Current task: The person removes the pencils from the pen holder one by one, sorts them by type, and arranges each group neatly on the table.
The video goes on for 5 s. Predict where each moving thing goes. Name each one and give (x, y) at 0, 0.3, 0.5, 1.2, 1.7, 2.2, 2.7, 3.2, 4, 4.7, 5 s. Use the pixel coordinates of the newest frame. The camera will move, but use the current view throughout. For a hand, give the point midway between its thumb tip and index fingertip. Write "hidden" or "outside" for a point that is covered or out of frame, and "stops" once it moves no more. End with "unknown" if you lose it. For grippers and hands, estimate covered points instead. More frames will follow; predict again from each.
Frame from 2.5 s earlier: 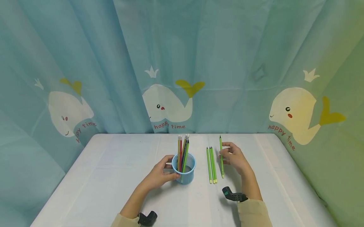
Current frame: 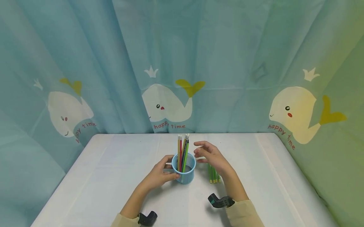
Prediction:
green pencil: (186, 156) (186, 156) (187, 156) (190, 157) (193, 155) (199, 152) (204, 148) (211, 146) (218, 146) (225, 147) (225, 149)
right hand: (195, 147) (190, 149) (189, 150) (193, 150) (197, 148) (205, 144) (211, 140) (216, 139) (223, 138) (228, 139) (228, 141)

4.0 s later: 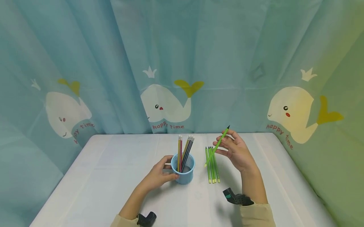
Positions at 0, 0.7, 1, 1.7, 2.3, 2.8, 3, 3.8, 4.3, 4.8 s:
green pencil: (217, 146) (224, 147) (224, 149) (225, 156) (223, 160) (220, 163) (216, 165) stops
left hand: (178, 168) (177, 167) (177, 167) (177, 167) (177, 167) (177, 167) (177, 167) (177, 167) (175, 156) (178, 153)
right hand: (222, 138) (227, 139) (227, 141) (226, 145) (223, 149) (220, 150) (219, 150) (196, 159) (184, 167) (182, 167)

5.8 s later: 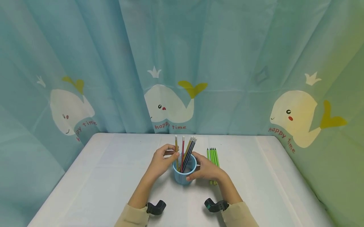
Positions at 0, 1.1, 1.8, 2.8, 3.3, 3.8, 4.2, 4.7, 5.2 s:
yellow striped pencil: (177, 154) (164, 145) (158, 147) (149, 159) (149, 164) stops
left hand: (178, 152) (166, 143) (159, 144) (152, 151) (151, 156) (152, 160) (152, 157) (160, 147) (171, 148)

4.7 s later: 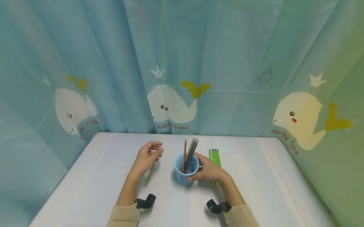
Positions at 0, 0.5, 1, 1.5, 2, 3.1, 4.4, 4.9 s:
red striped pencil: (185, 155) (185, 155) (185, 155) (185, 156) (181, 153) (174, 147) (163, 145) (155, 145)
left hand: (162, 147) (173, 149) (182, 151) (187, 155) (182, 152) (175, 145) (162, 138) (155, 138)

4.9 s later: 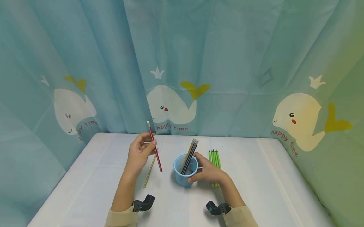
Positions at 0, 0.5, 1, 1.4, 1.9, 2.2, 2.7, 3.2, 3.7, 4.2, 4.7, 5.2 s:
red striped pencil: (155, 146) (149, 149) (144, 159) (143, 165) (143, 168) (149, 170) stops
left hand: (155, 139) (149, 140) (146, 148) (147, 155) (147, 158) (148, 157) (158, 149) (176, 154) (190, 161) (189, 160) (187, 160) (186, 159)

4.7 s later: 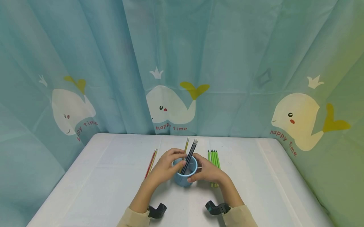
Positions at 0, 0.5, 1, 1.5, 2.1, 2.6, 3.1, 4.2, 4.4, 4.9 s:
yellow striped pencil: (184, 154) (181, 154) (177, 150) (171, 145) (164, 146) (160, 145) (151, 145) (143, 148) (143, 150) (142, 156)
left hand: (187, 160) (185, 159) (179, 152) (173, 148) (167, 146) (159, 141) (150, 138) (144, 141) (143, 142) (143, 146)

